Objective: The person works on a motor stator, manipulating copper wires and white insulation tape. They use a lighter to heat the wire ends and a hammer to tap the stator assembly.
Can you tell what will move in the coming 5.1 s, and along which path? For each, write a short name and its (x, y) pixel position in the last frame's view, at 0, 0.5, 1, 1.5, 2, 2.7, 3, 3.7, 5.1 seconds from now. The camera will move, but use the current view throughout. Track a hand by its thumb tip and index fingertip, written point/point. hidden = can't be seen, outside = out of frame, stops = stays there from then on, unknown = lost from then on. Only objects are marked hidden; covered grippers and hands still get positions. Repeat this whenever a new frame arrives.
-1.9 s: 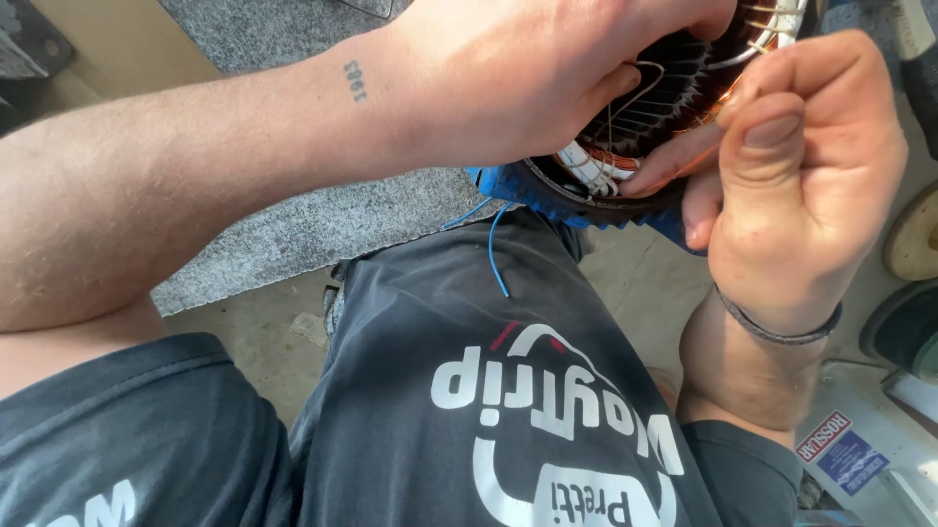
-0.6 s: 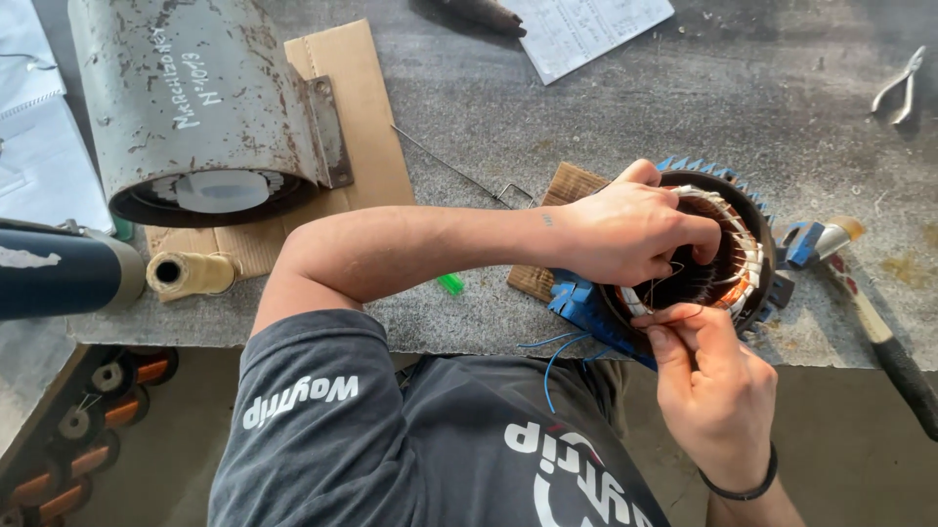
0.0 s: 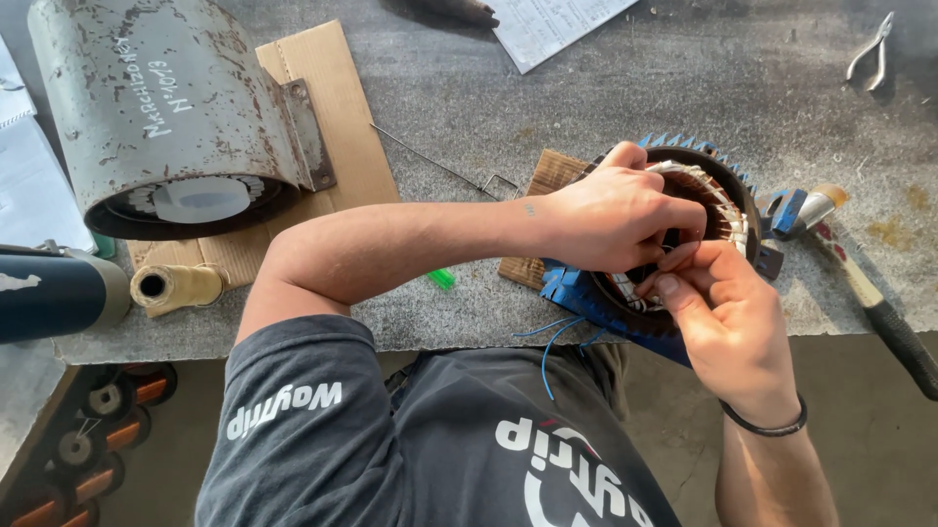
copper wire lacing needle: hidden hidden hidden (633, 284) (630, 288) hidden hidden hidden (637, 338)
thin beige lacing thread: (657, 267) (673, 281) (685, 290) (670, 285) (652, 282) (642, 293) (639, 296) hidden (626, 309)
left hand: (656, 253)/(681, 243) (676, 268)/(701, 254) (681, 282)/(739, 254) (667, 279)/(723, 243) (650, 275)/(706, 233) (648, 281)/(692, 239) (650, 287)/(689, 246) (654, 294)/(682, 258) (628, 287)/(676, 264)
right hand: (669, 279)/(665, 265) (691, 295)/(696, 284) (697, 329)/(686, 311) (653, 305)/(643, 284) (656, 305)/(667, 291) (682, 311)/(662, 294) (671, 328)/(644, 313) (692, 356)/(681, 338) (639, 346)/(651, 341)

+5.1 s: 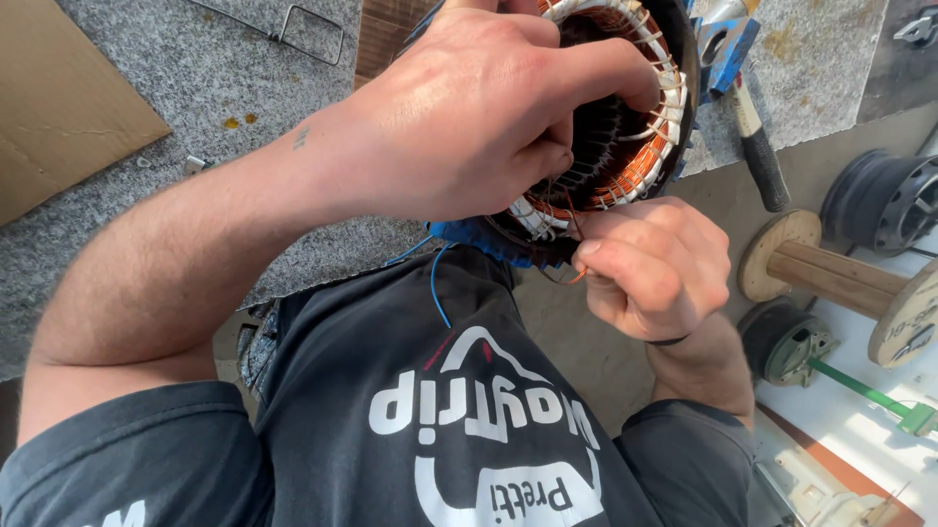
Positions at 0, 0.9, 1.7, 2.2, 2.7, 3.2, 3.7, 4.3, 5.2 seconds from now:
copper wire lacing needle: (575, 227) (564, 237) (603, 166) (627, 121) (656, 158) hidden hidden hidden (613, 164)
thin beige lacing thread: (554, 190) (558, 176) hidden hidden hidden hidden (590, 187) (586, 190) (581, 193)
left hand: (552, 146)/(642, 99) (566, 138)/(600, 134) (600, 173)/(626, 168) (594, 174)/(635, 174) (574, 214)/(617, 214) (564, 200)/(599, 218) (561, 209)/(583, 232) (526, 195)/(544, 224) (537, 182)/(561, 186)
right hand: (574, 231)/(601, 241) (566, 194)/(594, 194) (584, 183)/(569, 173) (660, 103)/(669, 87) (702, 100)/(685, 108) (791, 143)/(705, 156) unknown

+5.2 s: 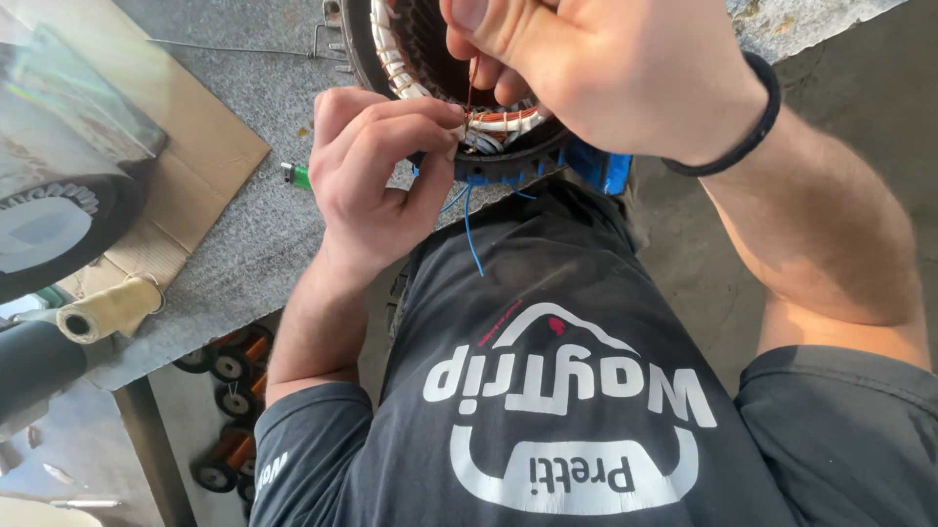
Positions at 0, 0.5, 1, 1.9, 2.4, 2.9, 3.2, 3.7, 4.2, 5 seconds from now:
copper wire lacing needle: (472, 82) (475, 80) (467, 95) (451, 125) hidden hidden hidden (361, 205) (410, 133) (485, 126)
left hand: (440, 132)/(437, 133) (442, 127)/(427, 102) (414, 113)/(400, 116) (462, 151)/(455, 133) (418, 210)/(411, 192) (406, 183)/(399, 180) (408, 223)/(404, 207) (390, 244)/(408, 245) (416, 221)/(416, 229) (444, 166)/(426, 168)
right hand: outside/(479, 45) (510, 30)/(503, 55) outside/(408, 8) (431, 92)/(481, 107) (352, 245)/(402, 216) (350, 186)/(370, 146) (355, 248)/(393, 221) (419, 222)/(418, 202) (436, 201)/(428, 194) (432, 188)/(434, 182)

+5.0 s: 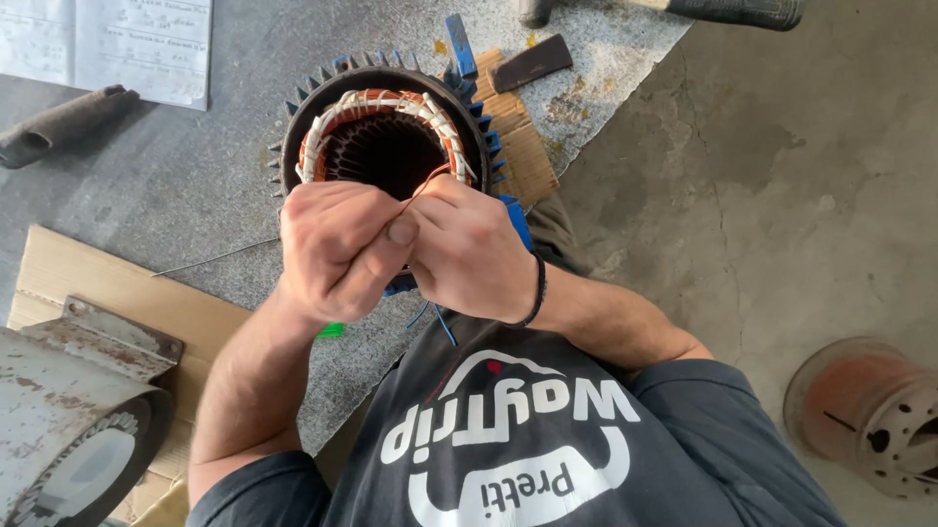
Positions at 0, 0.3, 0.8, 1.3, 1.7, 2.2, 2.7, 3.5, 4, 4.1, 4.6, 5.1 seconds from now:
copper wire lacing needle: (422, 186) (425, 190) (478, 193) (483, 204) (490, 196) hidden hidden (349, 233) (365, 277) (370, 282) (336, 206) (341, 224)
left hand: (398, 222)/(388, 228) (409, 217)/(393, 223) (435, 215)/(399, 226) (441, 243)/(427, 238) (451, 256)/(431, 240) (452, 130)/(470, 117) (387, 249)/(389, 188) (456, 264)/(441, 246) (454, 267)/(429, 252) (457, 267)/(431, 250) (439, 239)/(425, 238) (439, 260)/(424, 250)
right hand: (404, 247)/(402, 240) (408, 229)/(401, 214) (418, 243)/(412, 236) (418, 240)/(417, 229) (415, 240)/(426, 221) (413, 190)/(441, 195) (407, 206)/(430, 212) (416, 269)/(428, 268) (431, 314)/(455, 299) (435, 313)/(461, 299) (401, 267)/(426, 253) (406, 282)/(437, 271)

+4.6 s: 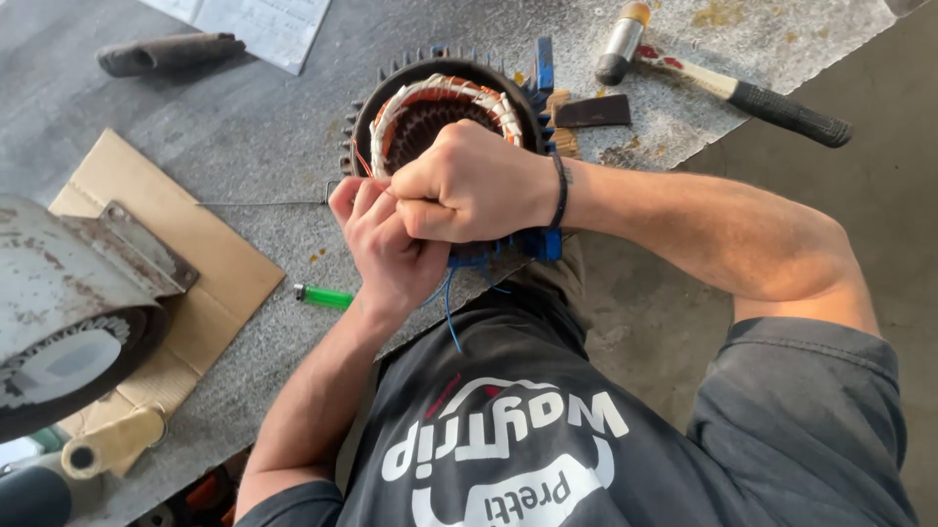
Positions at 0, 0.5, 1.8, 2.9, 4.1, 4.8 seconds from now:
copper wire lacing needle: (365, 165) (366, 179) (460, 245) (422, 231) (470, 193) (361, 205)
left hand: (447, 218)/(435, 213) (443, 235)/(432, 221) (435, 195)/(422, 189) (442, 167)/(414, 182) (435, 170)/(407, 184) (395, 196)/(426, 218)
right hand: (409, 224)/(433, 221) (411, 237)/(439, 234) (441, 205)/(445, 192) (449, 195)/(457, 185) (441, 199)/(455, 195) (448, 237)/(448, 220)

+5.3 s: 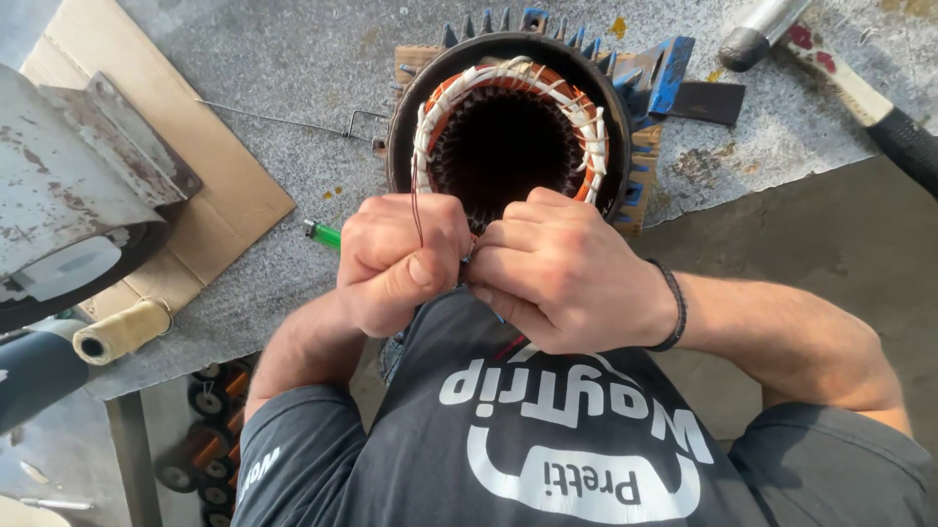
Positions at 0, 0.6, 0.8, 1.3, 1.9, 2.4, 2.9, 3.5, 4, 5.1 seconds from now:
green lighter: (324, 234) (324, 234) (324, 234) (324, 234) (324, 234) (282, 199) (454, 303) (518, 237) (485, 208) (482, 211)
copper wire lacing needle: (416, 217) (363, 229) (456, 147) (444, 128) hidden hidden (332, 253) (319, 301) (326, 311) (296, 321)
thin beige lacing thread: hidden hidden hidden (483, 175) (450, 171) (473, 175) (476, 198) (475, 227) (486, 233) (506, 223)
left hand: (443, 264)/(437, 287) (420, 292)/(430, 286) (461, 287)/(466, 184) (476, 181)/(466, 168) (441, 174)/(421, 169) (457, 190)/(448, 181) (448, 227)/(454, 209) (440, 253)/(447, 244) (449, 265)/(454, 251) (432, 265)/(436, 255)
right hand: (480, 297)/(484, 279) (477, 279)/(468, 257) (483, 241)/(478, 223) (520, 168)/(509, 126) (363, 230)/(358, 210) (348, 248)/(343, 238) (501, 317)/(457, 299) (534, 278)/(535, 252) (510, 264)/(513, 235) (510, 265)/(516, 242)

